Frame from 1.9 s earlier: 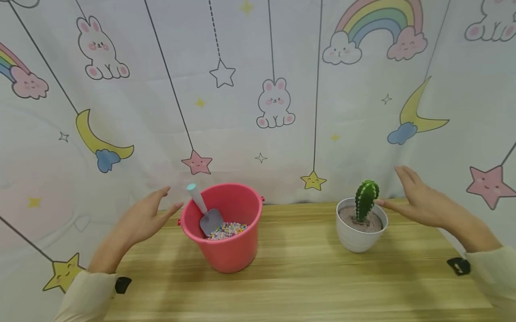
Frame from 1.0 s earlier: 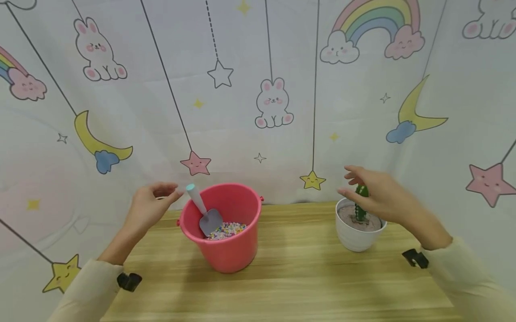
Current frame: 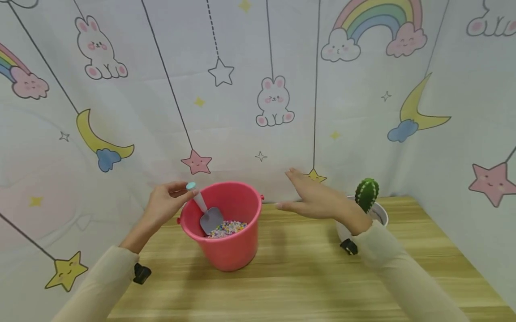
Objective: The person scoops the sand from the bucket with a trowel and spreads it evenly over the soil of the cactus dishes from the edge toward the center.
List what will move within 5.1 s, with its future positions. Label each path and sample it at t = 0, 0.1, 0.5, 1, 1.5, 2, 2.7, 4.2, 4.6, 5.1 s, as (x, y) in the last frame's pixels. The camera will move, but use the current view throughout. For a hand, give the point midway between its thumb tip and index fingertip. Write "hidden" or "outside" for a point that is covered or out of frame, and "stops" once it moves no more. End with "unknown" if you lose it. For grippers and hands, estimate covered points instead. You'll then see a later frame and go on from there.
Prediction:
light blue plastic trowel: (206, 211) (206, 211) (206, 211) (207, 211) (206, 210) (206, 210) (202, 201) (216, 186) (222, 188) (228, 194)
left hand: (190, 186) (191, 186) (192, 185) (194, 186) (195, 187) (195, 185) (193, 173) (212, 160) (220, 162) (227, 170)
right hand: (276, 187) (272, 189) (258, 196) (243, 206) stops

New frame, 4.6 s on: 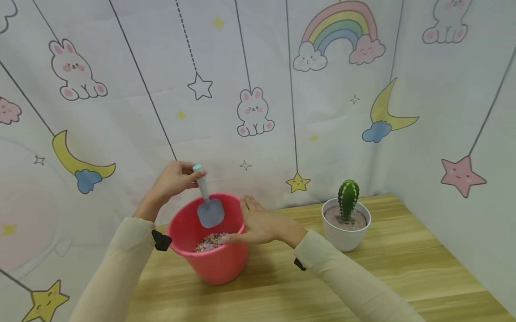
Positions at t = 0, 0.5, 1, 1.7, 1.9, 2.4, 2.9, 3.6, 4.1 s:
light blue plastic trowel: (206, 199) (214, 205) (218, 212) (222, 213) (222, 213) (223, 214) (228, 216) stops
left hand: (203, 173) (211, 180) (216, 191) (223, 196) (223, 195) (221, 197) (227, 196) stops

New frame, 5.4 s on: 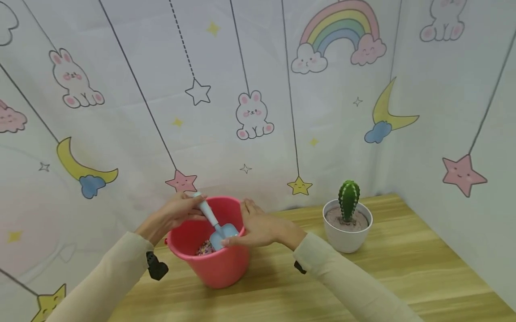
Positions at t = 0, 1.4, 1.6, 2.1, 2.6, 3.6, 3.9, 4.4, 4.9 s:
light blue plastic trowel: (217, 226) (210, 220) (207, 216) (205, 214) (201, 215) (200, 218) (202, 217) (206, 214) (221, 213)
left hand: (205, 199) (188, 197) (184, 195) (178, 192) (173, 196) (170, 198) (169, 197) (173, 194) (188, 193)
right hand: (228, 220) (229, 221) (229, 222) (229, 221) (228, 222) (243, 215) (260, 211) (292, 210) (326, 212)

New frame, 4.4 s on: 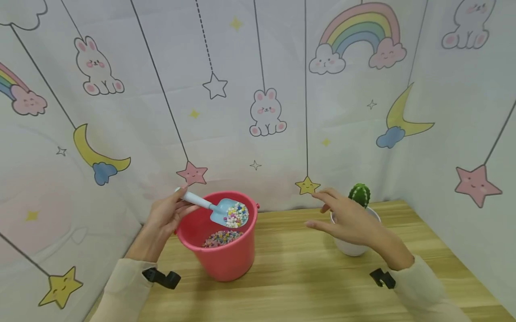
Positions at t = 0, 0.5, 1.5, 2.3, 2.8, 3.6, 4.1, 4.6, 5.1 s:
light blue plastic trowel: (215, 207) (230, 208) (253, 206) (271, 201) (279, 197) (296, 192) (308, 193) (315, 198) (316, 200)
left hand: (185, 186) (199, 186) (221, 185) (240, 180) (248, 178) (265, 172) (277, 173) (284, 177) (288, 180)
right hand: (303, 208) (336, 213) (363, 215) (356, 215) stops

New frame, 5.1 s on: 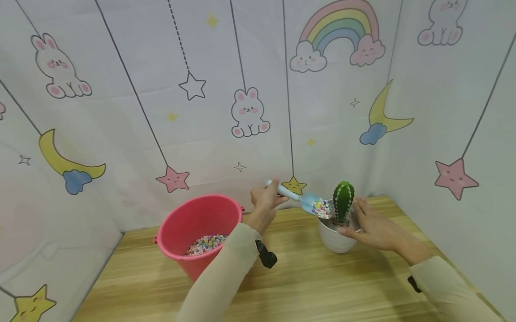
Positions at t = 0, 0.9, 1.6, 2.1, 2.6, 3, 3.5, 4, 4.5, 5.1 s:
light blue plastic trowel: (302, 199) (305, 201) (303, 197) (301, 195) (300, 193) (302, 192) (307, 189) (300, 186) (275, 178) (244, 181)
left hand: (273, 181) (279, 180) (280, 177) (279, 174) (279, 170) (284, 167) (294, 165) (281, 161) (250, 154) (215, 155)

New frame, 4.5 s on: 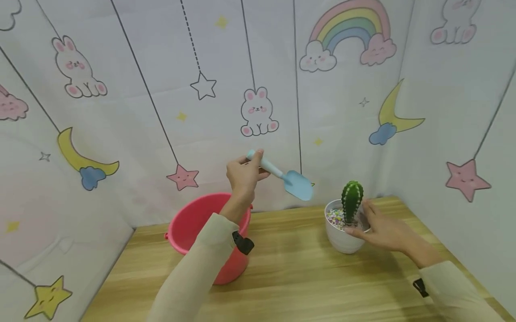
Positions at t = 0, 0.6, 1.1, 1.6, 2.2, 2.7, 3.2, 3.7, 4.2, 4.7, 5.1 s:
light blue plastic trowel: (284, 176) (253, 179) (227, 182) (212, 188) (206, 197) (208, 202) (211, 205) (220, 207) (221, 212) (218, 214) (217, 214)
left hand: (259, 153) (224, 153) (199, 159) (187, 162) (190, 169) (201, 174) (211, 181) (224, 186) (227, 198) (222, 199) (220, 200)
right hand: (350, 213) (355, 194) (325, 201) (284, 207) (256, 209) (238, 211) (228, 219) stops

